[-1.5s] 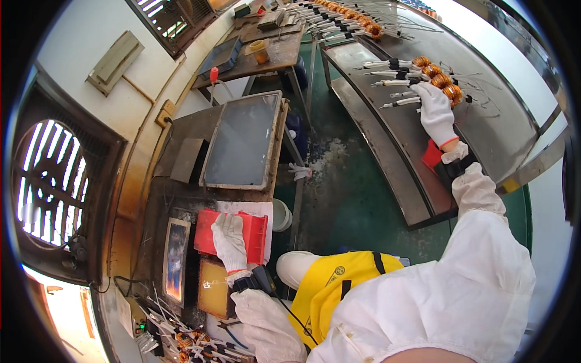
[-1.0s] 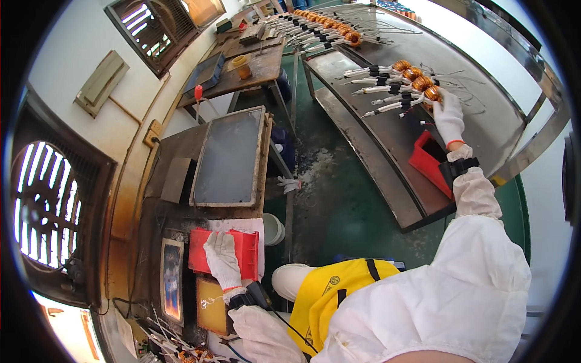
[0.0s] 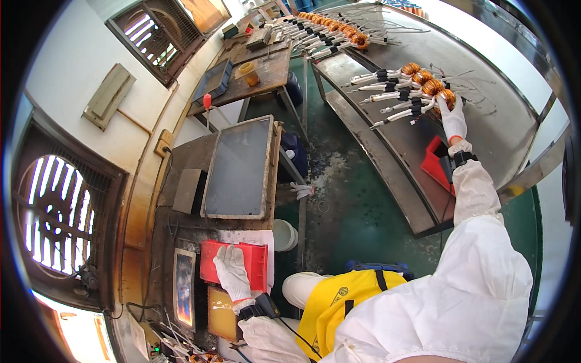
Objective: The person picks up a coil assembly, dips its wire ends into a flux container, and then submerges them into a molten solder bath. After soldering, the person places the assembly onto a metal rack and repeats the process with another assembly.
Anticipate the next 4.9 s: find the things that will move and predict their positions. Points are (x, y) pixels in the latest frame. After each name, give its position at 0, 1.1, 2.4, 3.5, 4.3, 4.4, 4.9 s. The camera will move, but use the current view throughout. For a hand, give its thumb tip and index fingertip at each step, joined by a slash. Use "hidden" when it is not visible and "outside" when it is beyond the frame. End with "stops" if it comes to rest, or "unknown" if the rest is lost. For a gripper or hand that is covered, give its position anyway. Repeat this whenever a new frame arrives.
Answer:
copper toroidal coil with white leads: (444, 100) (432, 92) stops
left hand: (212, 258)/(222, 246) (212, 259)/(221, 248) (218, 256)/(222, 246) (244, 332)/(245, 323) outside outside outside
right hand: (440, 97)/(457, 94) (427, 90)/(442, 86) (427, 119)/(433, 111) (378, 206)/(378, 200) (380, 221)/(381, 218) (378, 223)/(379, 221) (384, 226)/(385, 225)

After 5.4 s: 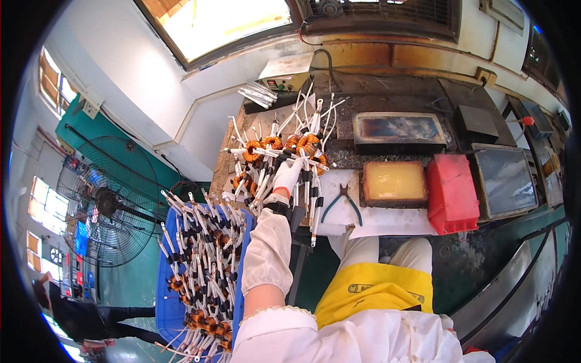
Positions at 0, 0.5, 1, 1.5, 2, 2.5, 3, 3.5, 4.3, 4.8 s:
copper toroidal coil with white leads: (309, 145) (309, 145) (299, 133) (397, 199) (453, 259) (459, 233) (471, 202) (471, 200) (470, 196) (465, 194)
left hand: (304, 162)/(297, 165) (315, 156)/(300, 156) (301, 151)/(292, 151) (361, 211)/(359, 200) (422, 251)/(428, 247) (432, 233)/(436, 225) (445, 207)/(444, 196) (442, 204)/(442, 194) (406, 185)/(409, 185) (391, 213)/(382, 198)
right hand: (437, 316)/(435, 317) (437, 315)/(435, 316) (444, 310)/(443, 310) (487, 258)/(488, 247) (440, 263)/(458, 228) (454, 235)/(458, 219) (474, 213)/(482, 194) (470, 226)/(473, 207) (452, 193)/(459, 192) (451, 190)/(458, 188)

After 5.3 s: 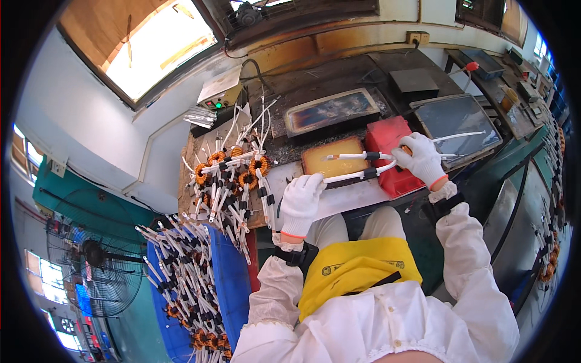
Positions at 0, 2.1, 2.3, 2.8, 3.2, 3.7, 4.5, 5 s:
copper toroidal coil with white leads: (405, 152) (406, 153) (414, 155) (413, 153) (412, 156) (422, 156) (412, 146) (410, 140)
copper toroidal coil with white leads: (202, 173) (197, 180) (204, 175) (187, 152) (232, 143) (409, 216) (410, 180) (411, 157)
left hand: (322, 187)/(319, 175) (219, 157)/(223, 159) (211, 156)/(216, 156) (214, 165)/(217, 163) (257, 187)/(261, 170) (372, 259)/(383, 251) (384, 161)/(384, 148) (383, 156)/(382, 147)
right hand: (395, 153)/(404, 149) (402, 156)/(407, 150) (404, 156)/(410, 150) (406, 156)/(410, 143) (419, 146)/(423, 125) (416, 205)/(407, 187) (411, 182)/(410, 167) (412, 164)/(413, 143)

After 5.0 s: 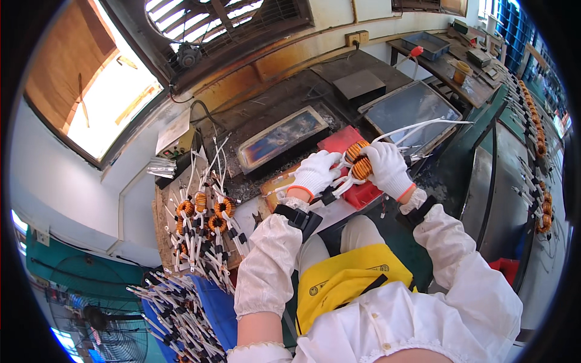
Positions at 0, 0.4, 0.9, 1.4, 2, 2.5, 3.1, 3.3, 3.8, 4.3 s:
left hand: (338, 171)/(336, 162) (339, 169)/(336, 159) (337, 168)/(336, 158) (354, 180)/(336, 154) (360, 186)/(355, 160) (336, 195)/(329, 176) (305, 200)/(304, 189) (302, 194)/(302, 183) (337, 169)/(315, 148) (317, 178)/(300, 166)
right hand: (370, 171)/(366, 151) (372, 170)/(366, 146) (367, 167)/(356, 138) stops

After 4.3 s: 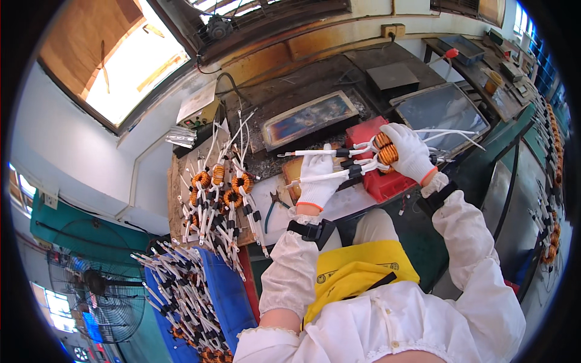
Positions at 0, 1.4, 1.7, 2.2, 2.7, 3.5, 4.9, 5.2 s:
left hand: (343, 164)/(327, 149) (359, 190)/(359, 190) (370, 157)/(365, 141) (367, 155)/(363, 151) stops

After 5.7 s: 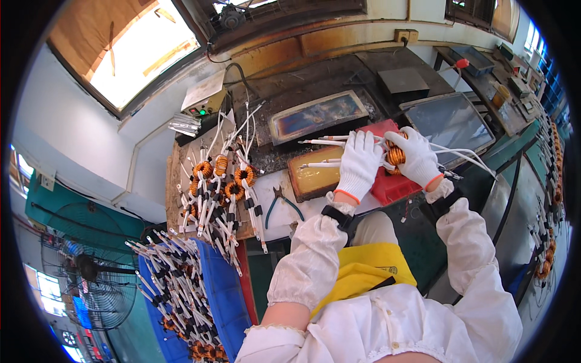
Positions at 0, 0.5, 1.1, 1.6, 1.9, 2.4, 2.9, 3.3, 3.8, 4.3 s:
copper toroidal coil with white leads: (396, 140) (405, 127) (392, 112) (388, 107) (385, 106) (381, 107) (381, 107) (379, 106) stops
copper toroidal coil with white leads: (396, 156) (401, 140) (387, 125) (381, 120) (377, 121) (374, 123) (372, 123) (369, 123) stops
left hand: (376, 156)/(374, 145) (381, 158)/(387, 153) (377, 126)/(393, 119) (377, 123)/(394, 118) (381, 124)/(393, 118) (381, 128)/(391, 120) (383, 128)/(390, 119) (383, 129)/(388, 119) (384, 132)/(386, 122) (381, 132)/(384, 124)
right hand: (399, 159)/(392, 136) (401, 143)/(398, 124) (384, 128)/(387, 111) (382, 118)/(384, 108) (381, 115)/(382, 107) (380, 114)/(380, 107) stops

